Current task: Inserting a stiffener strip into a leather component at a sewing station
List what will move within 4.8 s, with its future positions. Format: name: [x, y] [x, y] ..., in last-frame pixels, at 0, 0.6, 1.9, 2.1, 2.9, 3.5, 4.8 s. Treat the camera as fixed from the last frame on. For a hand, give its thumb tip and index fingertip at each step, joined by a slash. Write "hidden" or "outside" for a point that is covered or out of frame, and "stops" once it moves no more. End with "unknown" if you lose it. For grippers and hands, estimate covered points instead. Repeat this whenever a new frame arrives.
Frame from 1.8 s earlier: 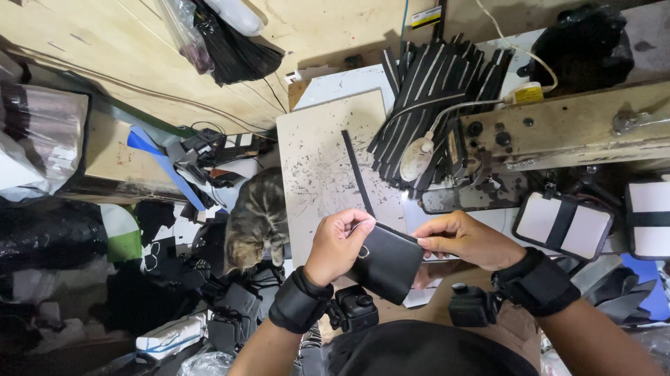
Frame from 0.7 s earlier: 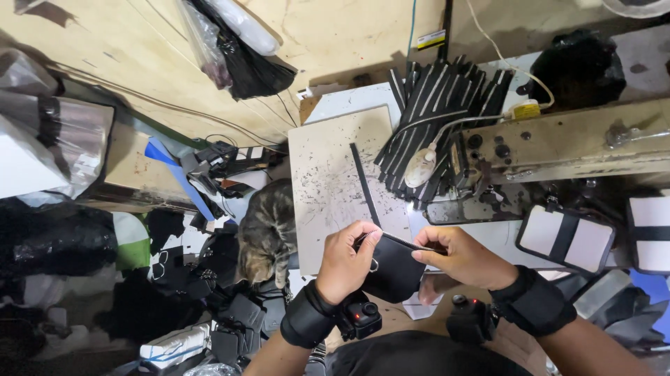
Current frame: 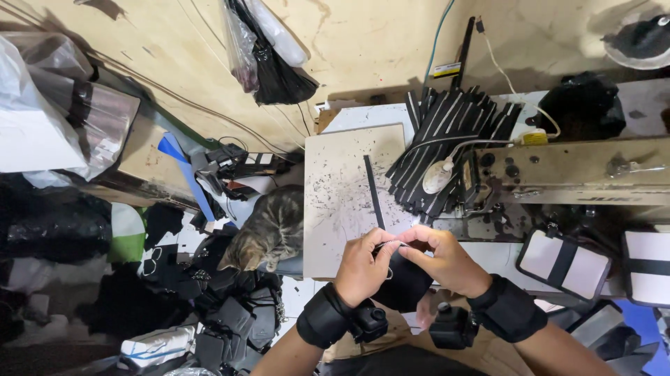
black leather pouch panel with white backing and zipper edging: [401, 280] [396, 268] [405, 260] [406, 262] [412, 269] [413, 254] [398, 268]
left hand: [397, 240]/[396, 242] [378, 231]/[378, 234] [383, 238]/[383, 234] [395, 235]/[393, 227] [398, 237]/[397, 233] [379, 234]/[379, 234] [396, 235]/[391, 233]
right hand: [400, 247]/[393, 243] [416, 244]/[418, 240] [414, 243]/[430, 254] [411, 248]/[426, 257] [416, 248]/[428, 260] [427, 234]/[426, 245] [405, 251]/[409, 263]

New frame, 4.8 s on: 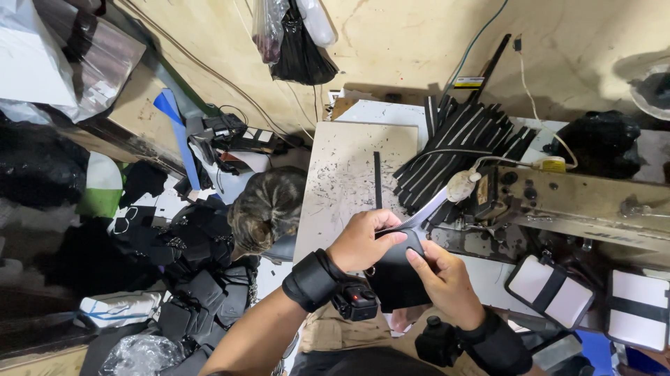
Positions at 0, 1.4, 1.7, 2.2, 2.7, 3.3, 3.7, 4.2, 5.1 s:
black leather pouch panel with white backing and zipper edging: [400, 269] [417, 263] [418, 261] [415, 256] [414, 250] [420, 247] [420, 249] [419, 263] [423, 269]
left hand: [404, 236]/[398, 233] [404, 241]/[399, 241] [405, 240]/[402, 243] [403, 241]/[402, 242] [403, 241]/[403, 241] [414, 239]/[416, 239] [417, 239]/[424, 234] [415, 245]/[422, 243] [420, 248]/[425, 245]
right hand: [410, 254]/[411, 266] [436, 241]/[426, 234] [436, 244]/[429, 236] [428, 244]/[428, 238] [432, 245]/[427, 240] [437, 243]/[436, 240] [432, 248]/[434, 244] [432, 252]/[433, 251] [430, 257]/[433, 257]

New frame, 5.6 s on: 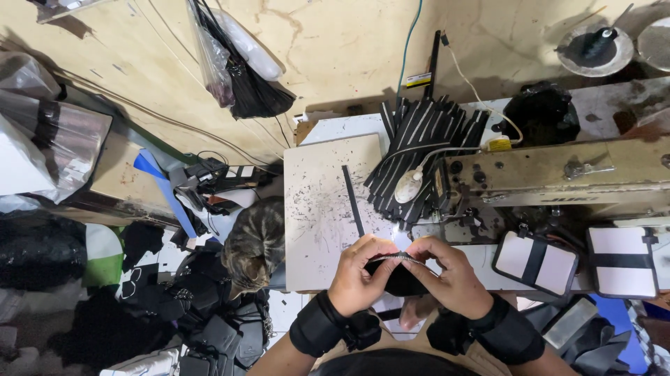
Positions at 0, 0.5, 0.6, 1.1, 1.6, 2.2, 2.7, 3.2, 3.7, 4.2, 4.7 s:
black leather pouch panel with white backing and zipper edging: [401, 275] [401, 275] [401, 276] [402, 278] [402, 278] [400, 248] [391, 220] [379, 202] [377, 204] [380, 208] [380, 212]
left hand: [398, 259]/[398, 253] [398, 258]/[398, 253] [397, 258]/[398, 253] [392, 257]/[395, 255] [394, 256]/[395, 255] [386, 242]/[392, 239] [379, 225]/[367, 224] [378, 228]/[380, 219] [380, 230]/[382, 225] [380, 234]/[384, 229] [381, 238]/[383, 231]
right hand: [407, 264]/[409, 259] [408, 263]/[408, 255] [407, 263]/[407, 257] [405, 263]/[406, 261] [406, 263]/[403, 260] [411, 250]/[405, 245] [409, 238]/[398, 237] [403, 239]/[408, 244] [406, 238]/[409, 244] [408, 234]/[406, 246] [408, 237]/[407, 251]

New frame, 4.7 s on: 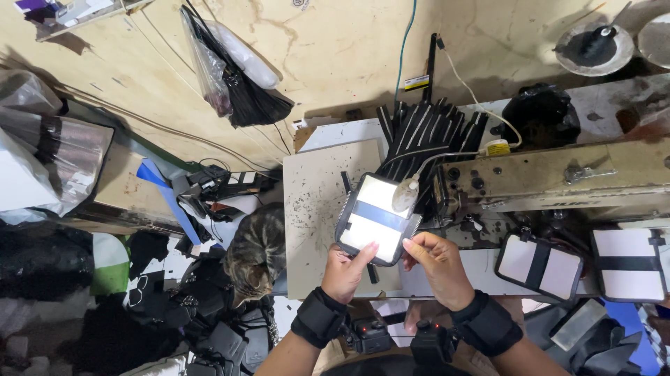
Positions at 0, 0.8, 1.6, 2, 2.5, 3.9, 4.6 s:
left hand: [378, 246]/[381, 238] [384, 250]/[378, 233] [382, 249]/[375, 232] [380, 249]/[374, 231] [383, 251]/[378, 235] [382, 251]/[377, 236] [387, 258]/[383, 241]
right hand: [405, 243]/[405, 257] [402, 248]/[406, 264] [397, 259]/[401, 265] [395, 264]/[397, 267] [398, 255]/[400, 272] [395, 268]/[397, 270] [408, 250]/[409, 260]

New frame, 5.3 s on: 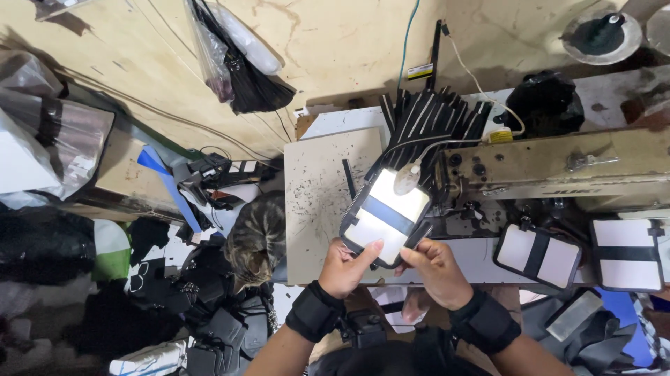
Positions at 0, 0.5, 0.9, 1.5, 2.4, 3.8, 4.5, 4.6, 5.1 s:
black leather pouch panel with white backing and zipper edging: [386, 216] [388, 215] [378, 247] [383, 261] [385, 270] [385, 265] [387, 269] [385, 264] [386, 257]
left hand: [381, 243]/[385, 244] [369, 249]/[329, 189] [367, 235]/[364, 237] [369, 236]/[369, 237] [373, 242]/[371, 243] [370, 246]/[371, 246] [376, 259]/[375, 257] [375, 256]/[377, 250] [378, 243]/[379, 240]
right hand: [401, 252]/[397, 262] [408, 235]/[412, 247] [405, 244]/[414, 230] [407, 230]/[397, 237] [402, 244]/[395, 245] [397, 243]/[401, 250] [397, 243]/[393, 240] stops

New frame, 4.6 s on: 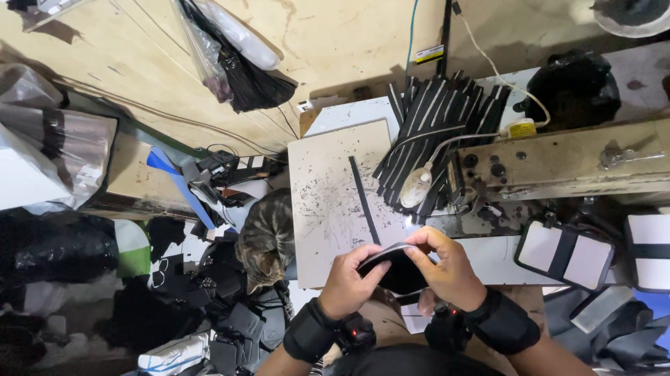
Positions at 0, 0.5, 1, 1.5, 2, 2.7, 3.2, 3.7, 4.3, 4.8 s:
black leather pouch panel with white backing and zipper edging: [398, 270] [398, 265] [402, 268] [407, 279] [409, 281] [414, 283] [416, 277] [412, 288] [417, 294] [417, 293]
left hand: [387, 263]/[389, 256] [390, 251]/[391, 247] [389, 253]/[393, 251] [394, 255]/[397, 252] [384, 246]/[387, 247] [388, 247]/[393, 247] [396, 255]/[394, 240] [391, 261]/[391, 249] [397, 265]/[397, 253] [397, 264]/[396, 251]
right hand: [409, 249]/[405, 245] [405, 252]/[405, 249] [404, 258]/[406, 254] [408, 258]/[410, 258] [418, 249]/[414, 255] [415, 244]/[408, 252] [420, 235]/[415, 247] [418, 249]/[409, 251] [421, 254]/[418, 262] [424, 255]/[421, 265]

